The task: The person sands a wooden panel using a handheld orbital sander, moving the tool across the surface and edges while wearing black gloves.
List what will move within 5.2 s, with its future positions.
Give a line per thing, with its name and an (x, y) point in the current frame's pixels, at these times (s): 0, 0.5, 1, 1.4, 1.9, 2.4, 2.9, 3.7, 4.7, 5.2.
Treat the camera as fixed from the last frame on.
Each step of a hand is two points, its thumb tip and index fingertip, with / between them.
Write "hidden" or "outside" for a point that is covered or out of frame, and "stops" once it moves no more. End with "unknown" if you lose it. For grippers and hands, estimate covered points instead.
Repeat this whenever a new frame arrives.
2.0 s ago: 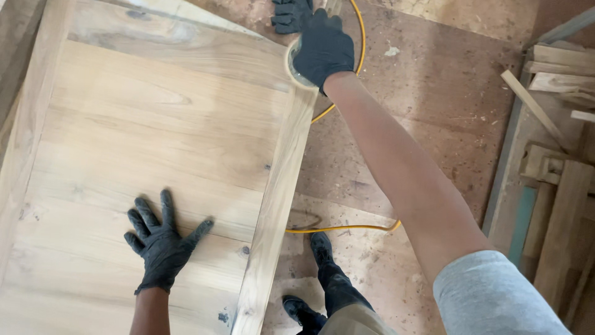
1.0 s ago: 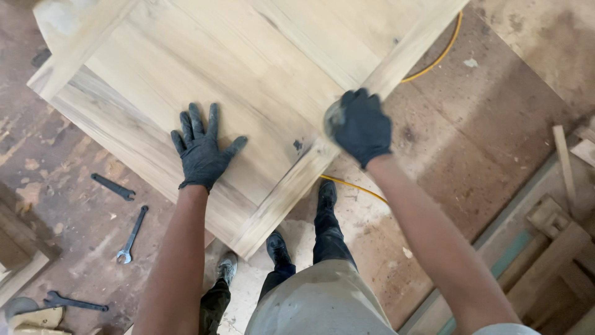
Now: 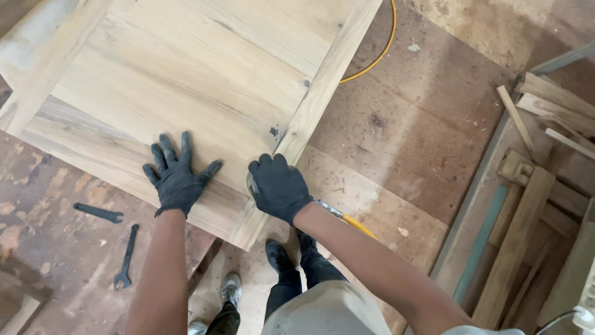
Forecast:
handheld orbital sander with yellow hose: (267, 185) (316, 84) (278, 164) (240, 241) (289, 144) (274, 167) (339, 45) outside (474, 65) outside
left hand: (218, 165)/(190, 138) (207, 172)/(171, 152) (198, 172)/(170, 151) (199, 168)/(173, 148) (199, 167)/(172, 147) (201, 156)/(172, 139) (195, 99)/(161, 88) (198, 84)/(160, 67) (331, 131)/(328, 94) (362, 55)/(353, 18)
right hand: (255, 183)/(259, 168) (304, 84)/(311, 64) (265, 172)/(269, 145) (228, 242)/(232, 229) (270, 144)/(279, 121) (259, 171)/(264, 158) (322, 46)/(331, 26) outside (460, 78)/(494, 64) outside

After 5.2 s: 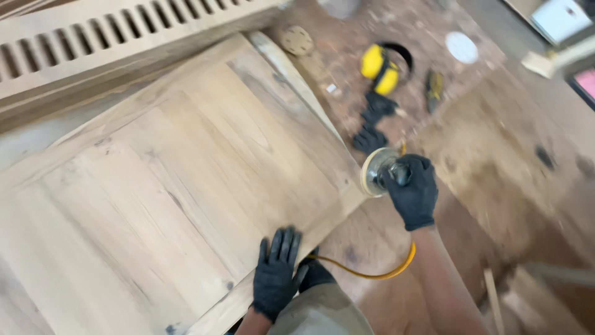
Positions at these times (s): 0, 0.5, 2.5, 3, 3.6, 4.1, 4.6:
handheld orbital sander with yellow hose: (386, 173) (347, 94) stops
framed wooden panel: (167, 200) (167, 200) (194, 264) (265, 259) (250, 233) (225, 197) (223, 199)
left hand: (300, 264)/(297, 234) (244, 322)/(216, 322) unknown
right hand: (381, 170)/(397, 162) (336, 90)/(346, 82) (373, 295)/(371, 291) unknown

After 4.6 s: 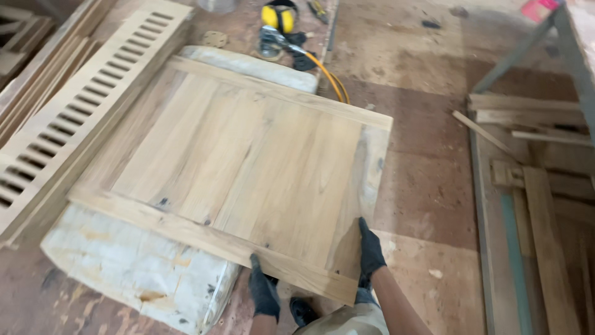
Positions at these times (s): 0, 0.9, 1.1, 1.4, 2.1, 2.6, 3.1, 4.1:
framed wooden panel: (244, 167) (241, 147) (246, 151) (252, 152) (253, 157) (253, 155) (240, 158) (228, 148)
stained white foam cushion: (177, 191) (177, 191) (177, 191) (182, 184) (190, 188) (191, 199) (186, 205) (166, 196)
left hand: (254, 259)/(263, 263) (271, 229)/(283, 244) (252, 264)/(250, 266) (212, 279)/(222, 277) (232, 267)/(225, 271) (239, 273)/(238, 279) (241, 275)/(237, 281) (273, 222)/(243, 227)
right hand: (359, 221)/(357, 234) (359, 179)/(355, 192) (357, 183)/(354, 187) (356, 185)/(356, 185) (364, 185)/(363, 186) (364, 190)/(364, 190) (342, 194)/(343, 194) (356, 170)/(365, 174)

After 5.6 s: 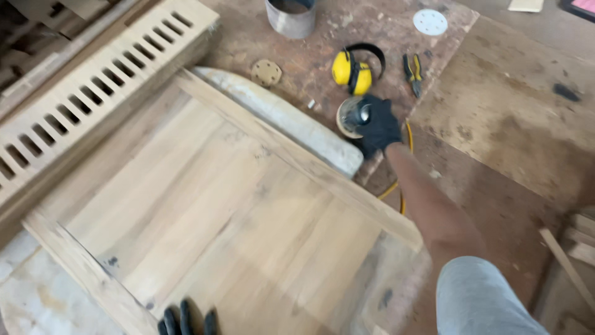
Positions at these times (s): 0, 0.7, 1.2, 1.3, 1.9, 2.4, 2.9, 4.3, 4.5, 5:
handheld orbital sander with yellow hose: (358, 116) outside outside outside outside (380, 289) (414, 233) outside outside outside
left hand: (219, 311)/(184, 297) outside/(190, 323) (192, 306)/(156, 311) (189, 304)/(156, 311) (184, 311)/(156, 307) (203, 268)/(183, 249) (224, 254)/(202, 234) (201, 326)/(181, 306) (201, 328)/(182, 306) outside
right hand: (357, 123)/(366, 104) outside outside outside outside/(331, 319) (374, 277)/(390, 260) (411, 224)/(426, 215) outside outside outside

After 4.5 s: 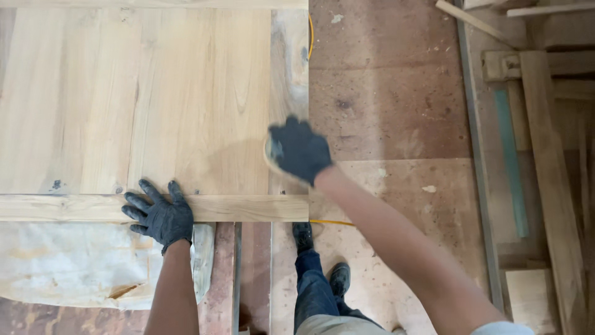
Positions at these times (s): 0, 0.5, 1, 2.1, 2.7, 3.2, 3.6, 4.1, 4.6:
handheld orbital sander with yellow hose: (285, 152) (291, 193) (289, 155) (273, 171) (288, 208) (289, 119) (293, 62) (293, 77) (285, 24)
left hand: (171, 186)/(144, 184) (265, 228)/(248, 179) (242, 207)/(249, 172) (237, 217)/(228, 180) (245, 220)/(227, 179) (250, 158)/(216, 136) (239, 129)/(202, 109) (242, 131)/(202, 107) (307, 168)/(274, 123)
right hand: (274, 159)/(273, 141) (283, 194)/(280, 175) (281, 159)/(276, 137) (263, 180)/(262, 160) (278, 213)/(279, 193) (283, 123)/(280, 96) (285, 60)/(282, 37) (286, 79)/(283, 56) (275, 19)/outside

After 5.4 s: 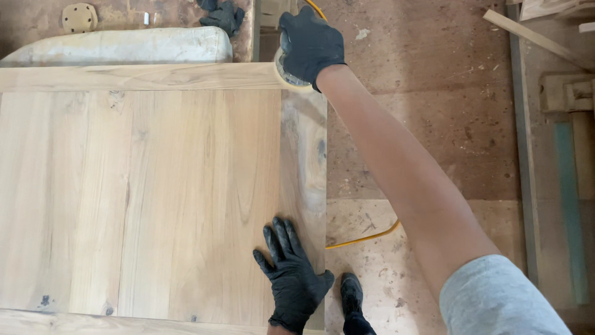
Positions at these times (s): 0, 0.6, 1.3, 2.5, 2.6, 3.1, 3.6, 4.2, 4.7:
handheld orbital sander with yellow hose: (298, 61) (298, 84) (305, 143) (313, 332) outside (303, 326) (303, 235) (310, 109) (304, 107)
left hand: (326, 276)/(291, 226) (319, 264)/(280, 224) (289, 265)/(246, 229) (232, 319)/(207, 293) (233, 322)/(208, 295) (231, 320)/(208, 292) (235, 264)/(205, 238) (237, 234)/(203, 209) (238, 231)/(205, 206)
right hand: (287, 57)/(286, 35) (287, 77)/(284, 60) (297, 147)/(293, 121) outside/(302, 316) outside (296, 330)/(292, 304) (296, 243)/(294, 220) (301, 103)/(300, 79) (296, 104)/(294, 78)

